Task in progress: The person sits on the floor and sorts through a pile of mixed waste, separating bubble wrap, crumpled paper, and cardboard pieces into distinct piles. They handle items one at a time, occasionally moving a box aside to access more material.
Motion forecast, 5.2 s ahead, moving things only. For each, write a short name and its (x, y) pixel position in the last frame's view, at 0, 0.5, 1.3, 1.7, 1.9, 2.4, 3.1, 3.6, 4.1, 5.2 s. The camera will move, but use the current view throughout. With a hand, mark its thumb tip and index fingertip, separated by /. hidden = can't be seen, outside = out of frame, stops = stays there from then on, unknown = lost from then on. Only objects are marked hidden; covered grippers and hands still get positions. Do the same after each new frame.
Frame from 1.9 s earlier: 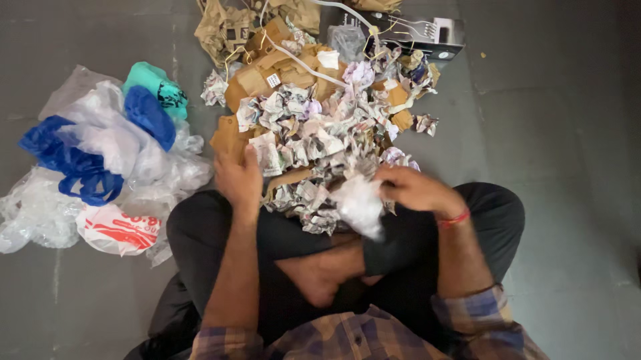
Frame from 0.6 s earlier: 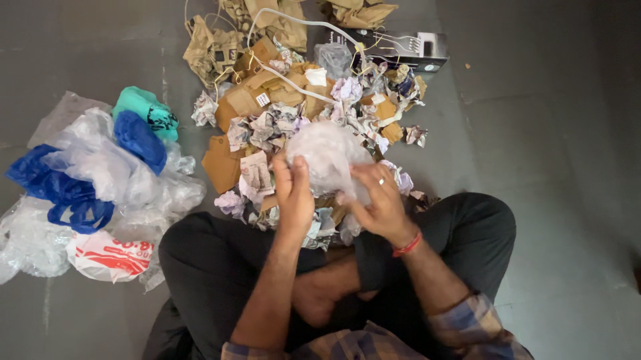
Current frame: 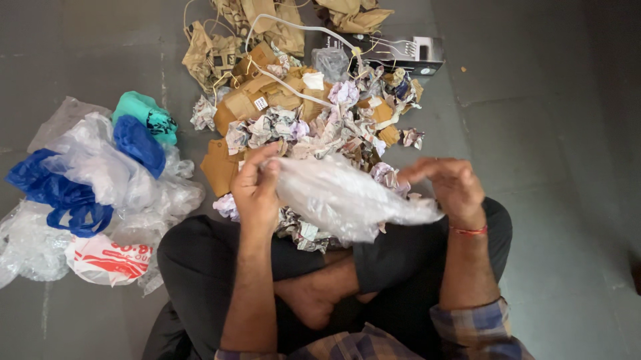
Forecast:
clear plastic bag: (343, 198) (348, 217) (344, 186) (359, 175) (362, 179) (363, 188) (375, 144) (319, 169) (346, 191) (352, 176)
left hand: (274, 163)/(276, 150) (309, 175)/(313, 166) (317, 170)/(318, 159) (323, 188)/(319, 163) (315, 186)/(321, 167) (300, 196)/(319, 188) (303, 165)/(299, 158) (309, 175)/(308, 157) (328, 192)/(334, 190) (338, 182)/(335, 166)
right hand: (465, 173)/(415, 178) (366, 180)/(362, 179) (363, 195)/(371, 143) (394, 160)/(387, 153) (402, 161)/(393, 153) (417, 174)/(407, 176) (393, 190)/(393, 192) (336, 197)/(345, 180) (362, 176)/(362, 169) (356, 177)/(367, 166)

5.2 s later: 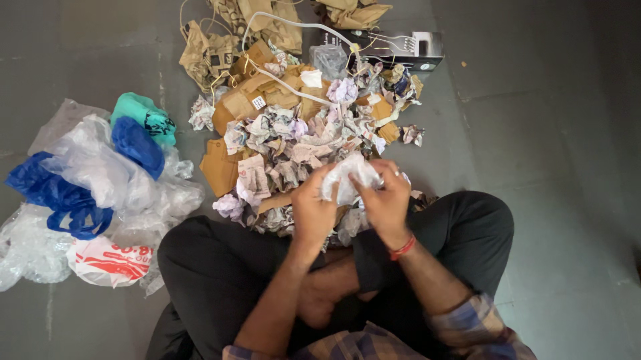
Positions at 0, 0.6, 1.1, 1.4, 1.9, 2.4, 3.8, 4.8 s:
clear plastic bag: (351, 176) (330, 163) (342, 187) (353, 181) (361, 166) (345, 179) (60, 196) (69, 200)
left hand: (336, 182)/(334, 166) (341, 182)/(339, 163) (332, 188)/(343, 179) (345, 201)/(354, 187) (341, 179)/(335, 160) (341, 181)/(339, 158) (74, 216)/(67, 197) (233, 147)/(216, 159)
right hand: (354, 176)/(365, 165) (338, 210)/(329, 178) (353, 197)/(343, 171) (366, 175)/(357, 159) (367, 172)/(374, 158) (355, 185)/(359, 162) (378, 160)/(376, 155) (403, 124)/(412, 116)

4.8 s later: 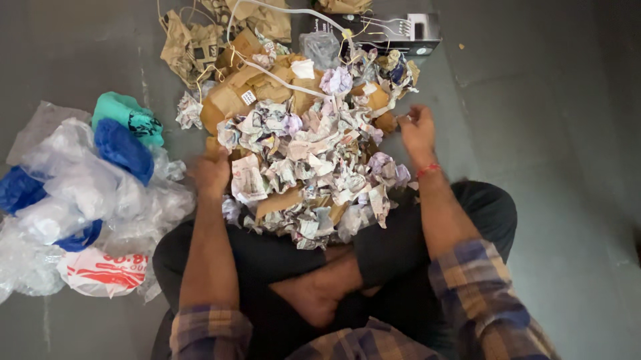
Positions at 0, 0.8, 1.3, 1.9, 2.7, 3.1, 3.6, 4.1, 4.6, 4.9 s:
clear plastic bag: hidden hidden (370, 66) (378, 58) (358, 154) (376, 180) (387, 206) (354, 176) (321, 151) (305, 154)
left hand: (226, 145)/(208, 157) (230, 159)/(225, 161) (224, 148)/(213, 158) (212, 138)/(200, 138) (301, 179)/(312, 170) (261, 184)/(295, 202) (353, 206)/(358, 194) (295, 172)/(301, 161) (255, 175)/(268, 176) (226, 183)/(237, 182)
right hand: (401, 116)/(411, 106) (380, 130)/(387, 126) (378, 96)/(382, 82) (390, 75)/(390, 66) (393, 146)/(396, 135) (414, 148)/(422, 136) (427, 161)/(424, 160) (399, 172)/(398, 140) (369, 183)/(383, 132) (394, 160)/(391, 156)

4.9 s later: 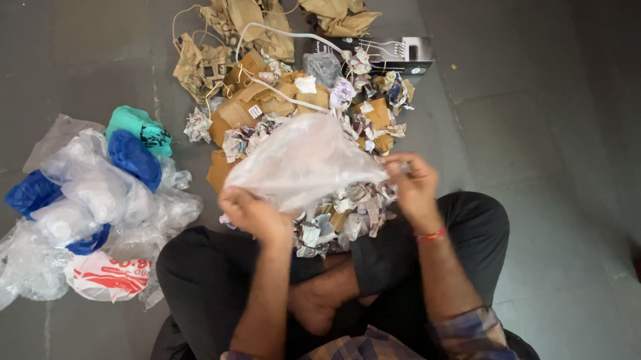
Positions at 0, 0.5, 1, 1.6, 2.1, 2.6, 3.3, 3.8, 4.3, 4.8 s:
clear plastic bag: (306, 162) (319, 180) (333, 167) (335, 162) (347, 189) (338, 189) (338, 200) (343, 196) (340, 195) (350, 194)
left hand: (230, 191)/(241, 190) (262, 172)/(269, 165) (308, 190)/(306, 172) (290, 177)/(294, 167) (287, 191)/(294, 184) (300, 191)/(288, 164) (309, 178)/(306, 162) (335, 196)/(339, 180) (324, 187)/(327, 175) (327, 198)/(328, 195)
right hand: (390, 168)/(387, 164) (373, 171)/(371, 149) (388, 154)/(380, 148) (390, 175)/(390, 149) (395, 175)/(399, 175) (377, 193)/(391, 139) (357, 210)/(354, 208) (347, 202)/(346, 180) (351, 198)/(340, 178) (359, 189)/(357, 188)

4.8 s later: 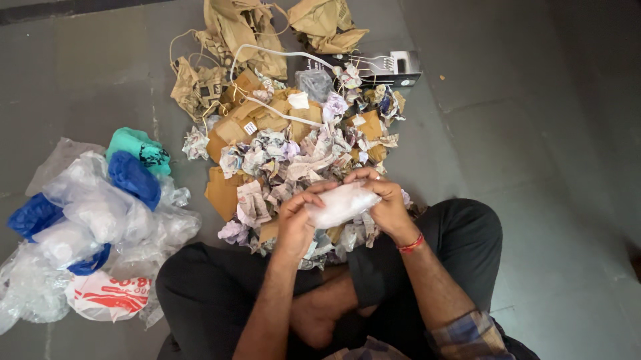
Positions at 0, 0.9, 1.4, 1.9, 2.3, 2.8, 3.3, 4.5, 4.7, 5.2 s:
clear plastic bag: (343, 203) (346, 192) (319, 193) (320, 189) (101, 204) (71, 220) (32, 207) stops
small translucent grayish plastic bag: (314, 83) (314, 83) (314, 83) (314, 83) (314, 83) (314, 83) (314, 83) (341, 74) (336, 165) (323, 184)
left hand: (322, 208)/(322, 205) (338, 201)/(336, 181) (310, 192)/(309, 179) (320, 191)/(317, 182) (106, 211)/(104, 213) (101, 216)/(83, 206) (246, 147)/(243, 144) (305, 81)/(291, 68) (303, 163)/(290, 148) (293, 197)/(270, 178)
right hand: (353, 198)/(351, 197) (351, 190)/(358, 182) (336, 202)/(337, 187) (347, 196)/(350, 172) (360, 182)/(359, 171) (361, 181)/(359, 175) (366, 178)/(362, 171) (377, 168)/(382, 149) (347, 200)/(374, 153) (353, 185)/(344, 171)

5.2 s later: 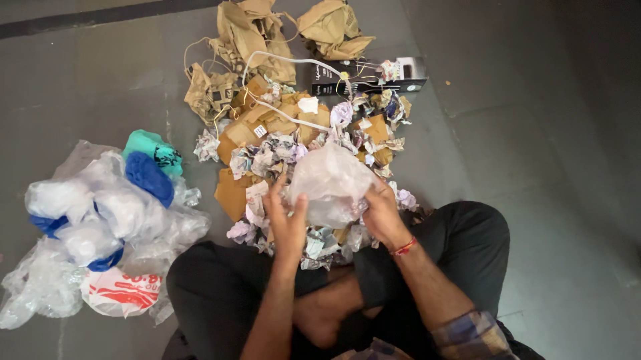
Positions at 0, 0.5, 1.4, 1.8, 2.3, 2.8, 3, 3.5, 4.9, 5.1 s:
small translucent grayish plastic bag: (330, 185) (327, 211) (336, 199) (345, 215) (345, 211) (343, 218) (338, 216) (339, 207) (340, 199) (324, 211)
left hand: (301, 197)/(279, 179) (286, 201)/(287, 196) (302, 203)/(303, 193) (307, 205)/(302, 216) (316, 216)/(321, 206) (315, 224)/(319, 206) (311, 214)/(308, 196) (350, 225)/(328, 188) (336, 213)/(335, 194) (318, 211)/(321, 198)
right hand: (360, 186)/(351, 172) (357, 199)/(347, 200) (370, 196)/(378, 171) (376, 180)/(369, 187) (364, 206)/(356, 197) (384, 193)/(371, 204) (359, 221)/(356, 192) (348, 220)/(340, 217) (347, 201)/(351, 192) (335, 220)/(332, 204)

